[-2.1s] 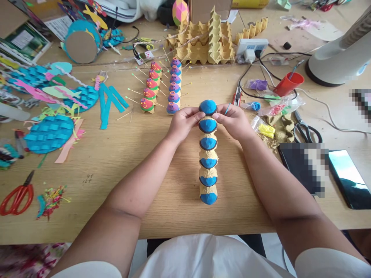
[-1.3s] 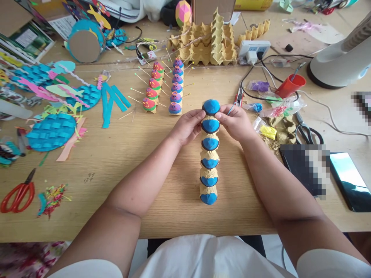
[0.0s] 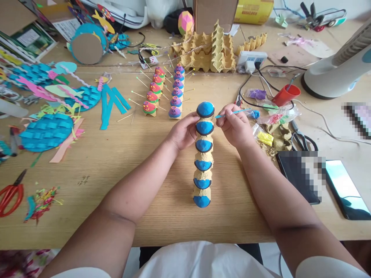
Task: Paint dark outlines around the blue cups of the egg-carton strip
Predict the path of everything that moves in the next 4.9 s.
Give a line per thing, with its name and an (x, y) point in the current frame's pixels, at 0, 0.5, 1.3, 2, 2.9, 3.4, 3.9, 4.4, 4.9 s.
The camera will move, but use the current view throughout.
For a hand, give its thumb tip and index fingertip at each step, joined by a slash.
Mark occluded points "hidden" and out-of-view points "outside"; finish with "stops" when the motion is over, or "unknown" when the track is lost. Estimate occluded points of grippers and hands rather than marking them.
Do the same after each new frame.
right hand: (228, 107)/(223, 115) (219, 112)/(219, 117) (220, 110)/(223, 118) (216, 115)/(219, 117) (214, 116)/(218, 119) (218, 114)/(222, 119) (214, 115)/(220, 119) (220, 113)/(224, 116) (220, 113)/(223, 118)

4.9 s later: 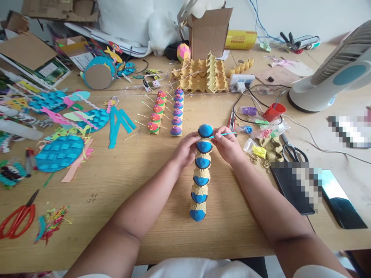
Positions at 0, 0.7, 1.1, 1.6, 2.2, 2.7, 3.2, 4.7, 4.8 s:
right hand: (215, 133)/(218, 136) (215, 133)/(218, 136) (212, 135)/(216, 137) (210, 135)/(213, 137) (211, 134)/(214, 136) (211, 134)/(215, 136) (220, 128)/(218, 134) (213, 135)/(212, 136) (213, 135)/(212, 137)

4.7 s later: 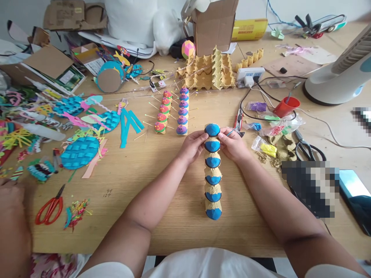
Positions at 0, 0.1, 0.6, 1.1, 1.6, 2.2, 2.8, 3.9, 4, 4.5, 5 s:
left hand: (209, 134)/(209, 133) (208, 133)/(211, 133) (206, 132)/(210, 135) (205, 129)/(208, 136) (204, 126)/(211, 133) (207, 132)/(209, 134) (210, 135)/(209, 135) (206, 131)/(205, 139) (207, 131)/(204, 139) (210, 131)/(210, 135) (206, 130)/(207, 134)
right hand: (218, 134)/(218, 135) (218, 134)/(218, 136) (219, 134)/(220, 138) (220, 133)/(224, 140) (217, 136)/(217, 138) (216, 136)/(216, 137) (216, 135)/(217, 138) (219, 137)/(218, 139) (219, 135)/(219, 139) (219, 134)/(220, 137) (239, 117)/(231, 128)

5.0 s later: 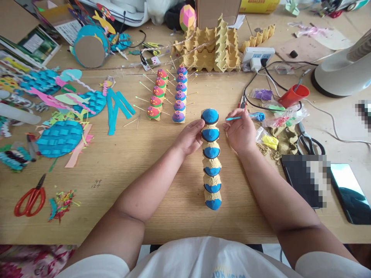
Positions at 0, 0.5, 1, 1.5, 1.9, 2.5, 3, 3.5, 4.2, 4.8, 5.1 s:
egg-carton strip with blue cups: (212, 161) (210, 160) (209, 158) (215, 161) (207, 165) (207, 166) (207, 167) (203, 166) stops
thin blue stick tool: (234, 118) (231, 123) (232, 121) (233, 122) (231, 123) (232, 126) (232, 128) (233, 123) (232, 127) (240, 120) (234, 125)
left hand: (207, 118)/(207, 122) (205, 115)/(208, 117) (206, 115)/(208, 120) (205, 114)/(210, 119) (205, 113)/(212, 118) (206, 114)/(212, 118) (208, 114)/(211, 121) (206, 113)/(212, 119) (205, 112)/(213, 118) (201, 108)/(211, 121) (207, 112)/(209, 122)
right hand: (246, 104)/(235, 117) (222, 120)/(222, 119) (220, 121)/(223, 124) (219, 121)/(222, 122) (216, 124)/(220, 124) (215, 125)/(221, 126) (214, 125)/(222, 127) (223, 122)/(229, 125) (214, 127)/(222, 128) (228, 115)/(226, 118) (211, 128)/(227, 124)

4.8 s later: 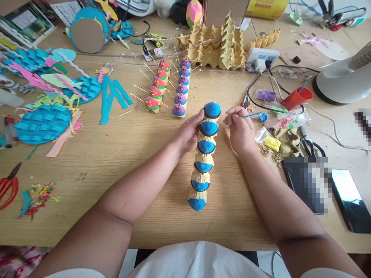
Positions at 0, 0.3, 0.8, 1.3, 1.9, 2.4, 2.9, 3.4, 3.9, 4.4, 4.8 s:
egg-carton strip with blue cups: (205, 157) (207, 158) (209, 161) (207, 159) (204, 154) (209, 153) (211, 153) (210, 145) stops
thin blue stick tool: (245, 117) (238, 121) (237, 121) (244, 116) (234, 108) (231, 114) (226, 116) (227, 113) (230, 113) (232, 123) (234, 132)
left hand: (204, 101)/(213, 116) (210, 105)/(212, 117) (215, 109)/(208, 122) (213, 107)/(210, 119) (202, 101)/(210, 114) (209, 111)/(209, 113) (202, 120)/(198, 115) (195, 125)/(200, 118) (195, 124)/(200, 116) (199, 123)/(204, 113) (199, 123)/(205, 113)
right hand: (232, 110)/(229, 114) (214, 122)/(230, 120) (212, 124)/(229, 121) (238, 110)/(234, 117) (233, 108)/(225, 120) (219, 116)/(218, 116) (219, 121)/(216, 119) (223, 114)/(226, 127) (225, 113)/(226, 125) (224, 114)/(228, 121) (239, 134)/(238, 138)

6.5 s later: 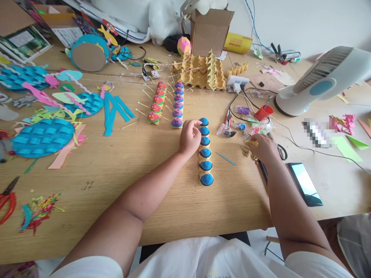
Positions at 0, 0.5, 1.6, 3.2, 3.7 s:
right hand: (247, 143)/(249, 142) (255, 140)/(258, 140) (256, 132)/(255, 131) (248, 114)/(256, 118) unknown

